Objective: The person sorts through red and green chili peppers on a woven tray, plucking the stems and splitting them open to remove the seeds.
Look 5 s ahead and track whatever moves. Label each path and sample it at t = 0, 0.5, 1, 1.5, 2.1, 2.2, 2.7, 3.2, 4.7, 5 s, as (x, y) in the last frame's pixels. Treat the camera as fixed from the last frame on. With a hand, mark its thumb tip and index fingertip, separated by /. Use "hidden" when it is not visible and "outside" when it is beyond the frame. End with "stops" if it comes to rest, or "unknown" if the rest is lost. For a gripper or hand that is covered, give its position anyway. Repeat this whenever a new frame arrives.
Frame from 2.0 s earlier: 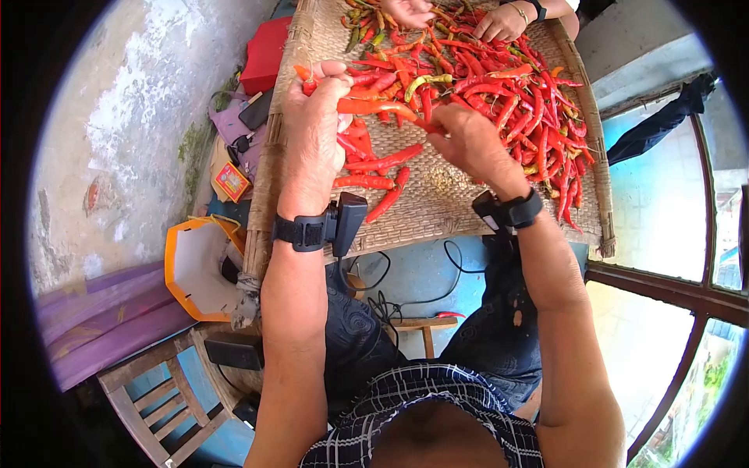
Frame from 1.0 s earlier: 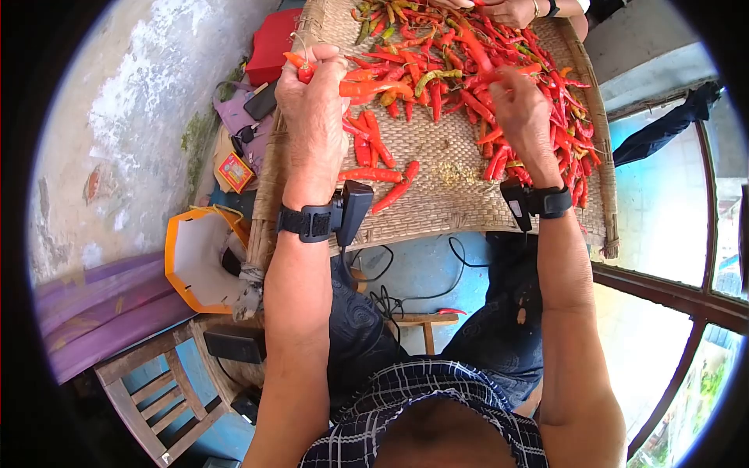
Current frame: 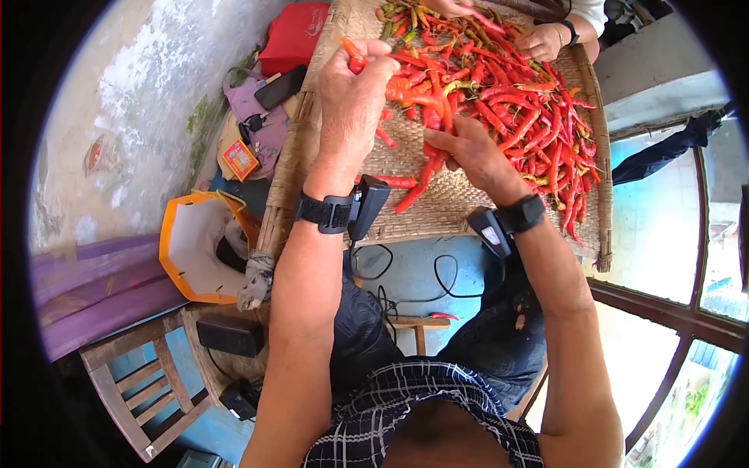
bunch of red chili peppers: (396, 87) (453, 107) (451, 109) (440, 102) (425, 92) (426, 92) (427, 111) (438, 140) (417, 146) (414, 127)
left hand: (388, 57)/(390, 54) (472, 117)/(468, 107) (464, 108)/(462, 103) (455, 108)/(450, 104) (429, 76)/(420, 79) (430, 76)/(421, 79) (438, 89)/(437, 87) (465, 113)/(464, 111) (433, 70)/(451, 78) (405, 58)/(426, 61)
right hand: (425, 134)/(424, 137) (459, 139)/(456, 145) (493, 106)/(478, 109) (497, 107)/(491, 107) (437, 172)/(437, 169) (459, 144)/(462, 144) (509, 98)/(500, 101) (451, 146)/(448, 143) (433, 150)/(431, 124) (439, 169)/(446, 166)

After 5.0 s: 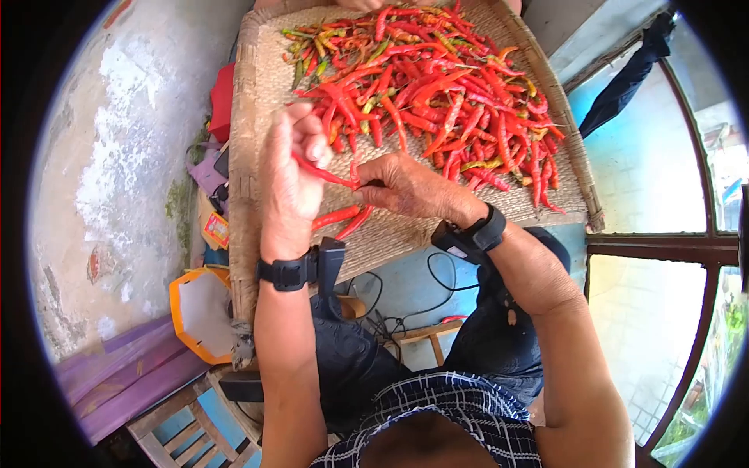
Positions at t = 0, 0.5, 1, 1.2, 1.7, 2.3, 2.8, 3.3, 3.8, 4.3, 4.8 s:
straight red chili pepper: (336, 216) (336, 216) (336, 216) (336, 216) (373, 214) hidden hidden hidden hidden hidden hidden
curved red chili pepper: (356, 221) (356, 221) (356, 221) (356, 221) (363, 213) (372, 204) (406, 110) hidden hidden hidden hidden
pile of chili peppers: (456, 99) (456, 99) (456, 99) (456, 99) (456, 99) (456, 99) (456, 99) (456, 99) (434, 106) (420, 105) (393, 96)
left hand: (281, 116)/(304, 107) (291, 119)/(326, 112) (321, 130)/(315, 122) (345, 189)/(337, 181) (352, 218)/(345, 207) (368, 195)/(364, 191) (358, 141)/(358, 138) (364, 148)/(366, 147) (380, 155)/(380, 154) (364, 150)/(365, 147) (376, 156)/(376, 157)
right hand: (362, 199)/(369, 192) (398, 98)/(394, 106) (396, 117)/(392, 126) (406, 102)/(411, 95) (395, 196)/(390, 192) (397, 137)/(400, 129) (395, 136)/(404, 144) (525, 102)/(541, 95) (449, 144)/(467, 103) (405, 166)/(399, 137) (447, 94)/(465, 80)

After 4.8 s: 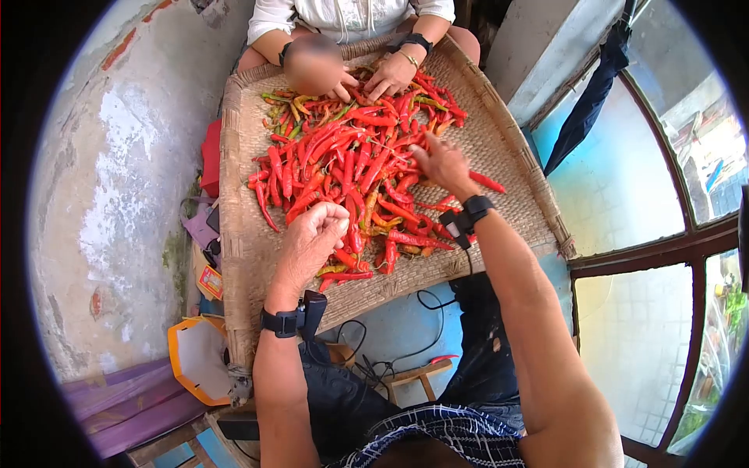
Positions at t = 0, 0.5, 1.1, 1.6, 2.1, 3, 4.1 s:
pile of chili peppers: (357, 164) (365, 159) (350, 197) stops
tapered red chili pepper: (488, 183) (488, 183) (488, 183) (474, 185) (465, 187) (449, 192) hidden
bunch of orange and red chili peppers: hidden (326, 176) (297, 202) (290, 214) (298, 212) (309, 214) (318, 219)
left hand: (345, 219)/(347, 219) (324, 204)/(317, 203) (295, 194)/(299, 191) (276, 192)/(285, 190) (290, 192)/(301, 194) (303, 192)/(311, 192) (335, 204)/(333, 206)
right hand: (411, 151)/(429, 135) (348, 227)/(337, 211) (381, 188)/(367, 159) (433, 126)/(430, 128) (464, 178)/(465, 170) (435, 171)/(439, 168) (372, 196)/(367, 192)

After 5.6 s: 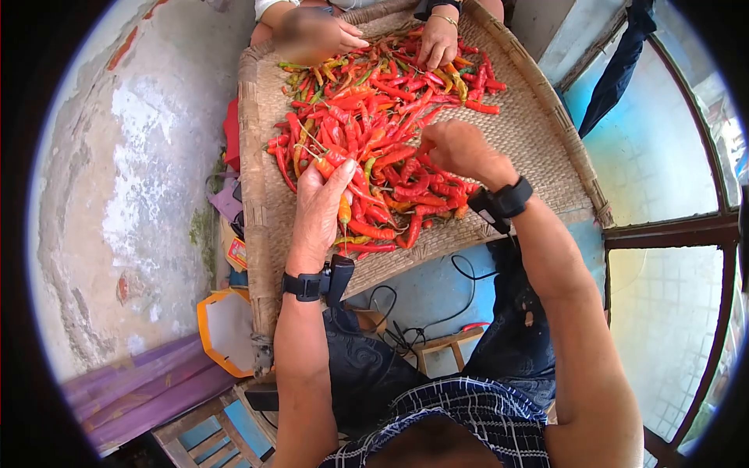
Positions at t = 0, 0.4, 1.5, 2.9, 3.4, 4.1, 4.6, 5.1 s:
left hand: (350, 164)/(349, 155) (350, 161)/(352, 161) (352, 161)/(355, 161) (371, 168)/(366, 161) (329, 154)/(325, 145) (330, 153)/(327, 145) (334, 156)/(331, 144) (344, 157)/(341, 145)
right hand: (430, 154)/(431, 146) (474, 88)/(483, 74) (484, 166)/(484, 159) (416, 163)/(413, 152) (381, 195)/(374, 162) (407, 151)/(422, 132) (433, 109)/(423, 112) (385, 169)/(382, 164)

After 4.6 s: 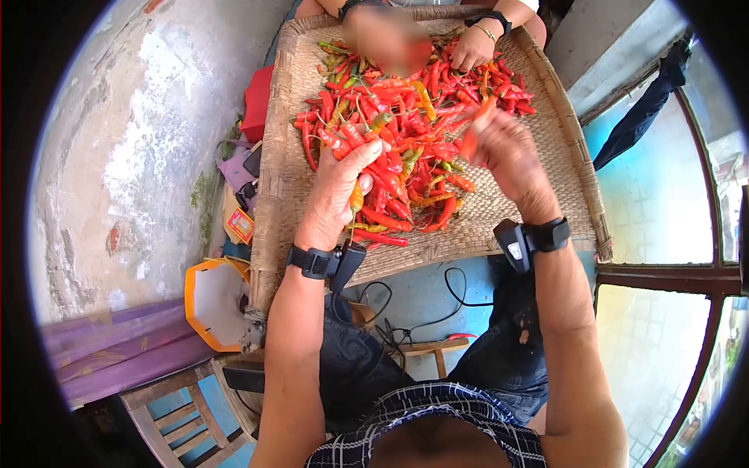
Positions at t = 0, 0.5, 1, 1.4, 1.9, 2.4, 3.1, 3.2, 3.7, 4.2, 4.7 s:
bunch of orange and red chili peppers: (364, 158) (369, 156) (366, 159) (385, 166) (382, 167) (383, 166) (375, 162) (376, 162) (360, 156) (374, 168) (360, 170)
left hand: (374, 142)/(371, 130) (384, 144)/(382, 133) (379, 146)/(380, 134) (410, 175)/(409, 156) (406, 172)/(400, 163) (406, 171)/(403, 160) (393, 150)/(388, 143) (396, 152)/(391, 144) (364, 134)/(358, 133) (394, 150)/(391, 148) (383, 144)/(383, 146)
right hand: (478, 118)/(466, 119) (420, 165)/(416, 159) (531, 96)/(520, 90) (425, 153)/(421, 147) (519, 95)/(522, 89) (442, 136)/(440, 146) (397, 188)/(404, 169) (400, 182)/(406, 173) (450, 163)/(450, 159) (422, 165)/(425, 167) (517, 94)/(502, 95)

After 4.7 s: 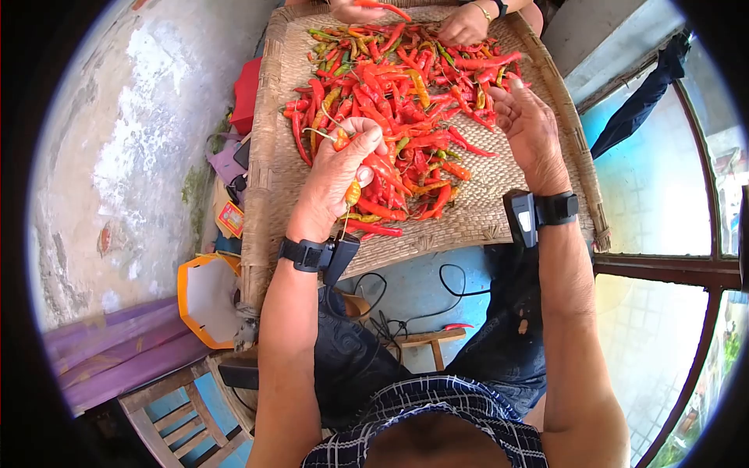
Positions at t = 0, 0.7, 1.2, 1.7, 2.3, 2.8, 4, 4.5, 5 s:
bunch of orange and red chili peppers: (351, 158) (346, 159) (347, 160) (354, 165) (351, 161) (375, 171) (368, 172) (373, 175) hidden
slender red chili pepper: (468, 145) (463, 141) (460, 138) (428, 122) (460, 104) hidden hidden hidden hidden
left hand: (375, 131)/(375, 133) (372, 134)/(373, 123) (372, 131)/(373, 132) (387, 138)/(390, 140) (379, 134)/(377, 127) (396, 142)/(392, 141) (387, 134)/(389, 137) (374, 127)/(379, 131) (405, 177)/(390, 127)
right hand: (515, 80)/(498, 81) (432, 158)/(435, 165) (468, 148)/(474, 145) (441, 149)/(448, 143) (450, 127)/(457, 144) (415, 165)/(406, 166) (476, 91)/(470, 97) (380, 207)/(392, 216) (472, 91)/(466, 89)

